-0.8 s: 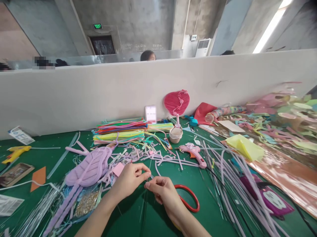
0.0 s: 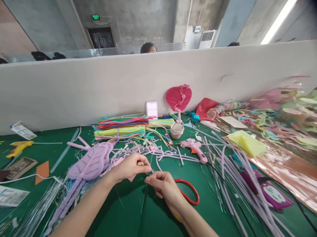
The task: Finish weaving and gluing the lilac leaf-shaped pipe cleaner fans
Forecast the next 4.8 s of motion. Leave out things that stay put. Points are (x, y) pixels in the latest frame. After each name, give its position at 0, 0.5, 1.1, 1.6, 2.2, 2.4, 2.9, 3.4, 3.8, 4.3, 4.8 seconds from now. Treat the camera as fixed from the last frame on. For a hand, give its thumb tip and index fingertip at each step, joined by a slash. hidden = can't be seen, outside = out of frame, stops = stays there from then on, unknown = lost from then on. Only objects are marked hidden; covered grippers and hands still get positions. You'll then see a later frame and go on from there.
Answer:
left hand: (152, 169)/(149, 172) (152, 170)/(152, 171) (154, 169)/(149, 173) (156, 166)/(151, 170) (156, 157)/(154, 161) (150, 151)/(154, 159) (153, 159)/(153, 161) (152, 162)/(152, 164) (152, 163)/(151, 165) (148, 168)/(150, 173) (155, 173)/(157, 177)
right hand: (145, 178)/(149, 184) (146, 177)/(150, 184) (145, 178)/(147, 185) (147, 174)/(151, 181) (145, 174)/(144, 183) (146, 173)/(144, 181) (144, 176)/(142, 184) (143, 179)/(142, 190) (143, 180)/(142, 190) (143, 180)/(142, 189) (152, 162)/(151, 168)

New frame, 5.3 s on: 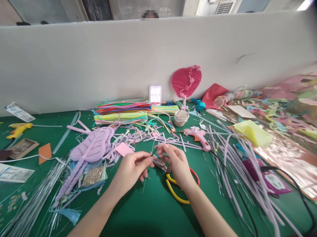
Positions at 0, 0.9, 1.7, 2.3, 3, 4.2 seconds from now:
thin dark green floral wires: (139, 168) (138, 163) (142, 158) (147, 151) (145, 151) (147, 152)
left hand: (155, 158)/(156, 158) (152, 159)/(155, 162) (142, 160)/(145, 161) (132, 154)/(136, 151) (113, 162)/(114, 158) (123, 163)/(114, 163)
right hand: (163, 144)/(155, 148) (162, 154)/(161, 152) (169, 145)/(169, 148) (178, 140)/(167, 141) (184, 136)/(176, 140) (183, 137)/(175, 142)

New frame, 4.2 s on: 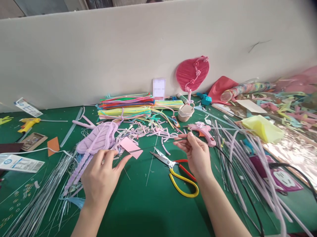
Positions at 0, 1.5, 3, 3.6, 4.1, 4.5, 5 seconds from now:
thin dark green floral wires: (151, 146) (152, 149) (146, 144) (145, 143) (145, 167) (136, 170) (136, 170)
bunch of red pipe cleaners: (127, 102) (127, 102) (127, 102) (127, 102) (127, 102) (122, 98) (122, 105)
left hand: (127, 156)/(118, 156) (143, 153)/(130, 158) (117, 149)/(111, 152) (110, 147)/(104, 147) (109, 107)/(109, 105) (100, 99)/(100, 104) (54, 105)/(53, 106)
right hand: (188, 131)/(180, 136) (179, 136)/(171, 140) (183, 134)/(175, 138) (186, 133)/(178, 137) (165, 140)/(161, 147) (155, 145)/(155, 150) (140, 158)/(140, 148)

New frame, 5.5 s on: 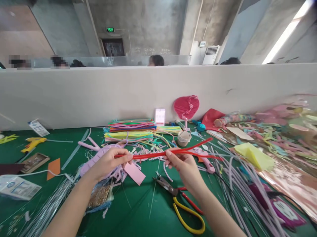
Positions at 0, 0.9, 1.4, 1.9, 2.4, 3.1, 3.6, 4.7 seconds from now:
bunch of red pipe cleaners: (163, 154) (150, 150) (132, 145) (134, 145) (140, 149) (169, 143) (154, 136) (156, 141)
left hand: (134, 155)/(130, 165) (118, 151)/(115, 158) (113, 143)/(108, 153) (107, 138)/(103, 148) (105, 133)/(105, 140) (136, 131)/(137, 125) (132, 136)/(135, 128) (127, 128)/(131, 122)
right hand: (168, 149)/(165, 152) (191, 146)/(191, 149) (167, 143)/(167, 138) (130, 146)/(133, 150) (144, 149)/(147, 156) (165, 140)/(164, 147) (152, 134)/(153, 142) (152, 135)/(152, 142)

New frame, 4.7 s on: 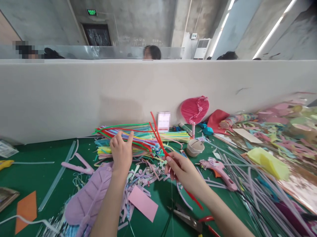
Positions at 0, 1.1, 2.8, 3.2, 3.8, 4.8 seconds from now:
bunch of red pipe cleaners: (169, 160) (168, 153) (189, 204) (187, 197) (170, 197) (130, 183)
left hand: (127, 143)/(131, 133) (138, 145)/(138, 136) (175, 161)/(177, 163) (156, 157)/(160, 161) (168, 162)/(171, 159) (131, 149)/(133, 148)
right hand: (166, 156)/(166, 165) (166, 149)/(164, 152) unknown

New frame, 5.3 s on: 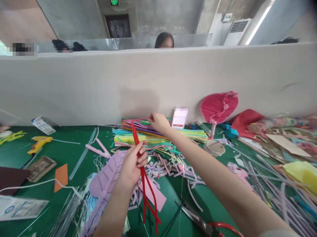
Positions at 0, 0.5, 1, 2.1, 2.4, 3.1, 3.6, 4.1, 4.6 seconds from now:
bunch of red pipe cleaners: (143, 172) (144, 166) (147, 175) (151, 181) (152, 182) (158, 129) (150, 125) stops
pink pipe cleaner: (146, 120) (155, 148) (153, 176) (155, 185) (157, 186) (158, 128) (155, 127) (152, 125) (150, 124)
left hand: (146, 142)/(146, 142) (140, 140)/(143, 137) (143, 141)/(147, 137) (150, 143)/(153, 139) (149, 142)/(152, 139) (126, 140)/(126, 137) (117, 142)/(114, 139) (119, 143)/(116, 142) (122, 141)/(114, 140)
right hand: (149, 120)/(150, 119) (152, 139)/(153, 145) (154, 178)/(154, 186) (149, 174)/(152, 192) (151, 174)/(151, 188) (158, 134)/(159, 136) (135, 141)/(135, 138) (136, 141)/(135, 136) (143, 146)/(137, 135)

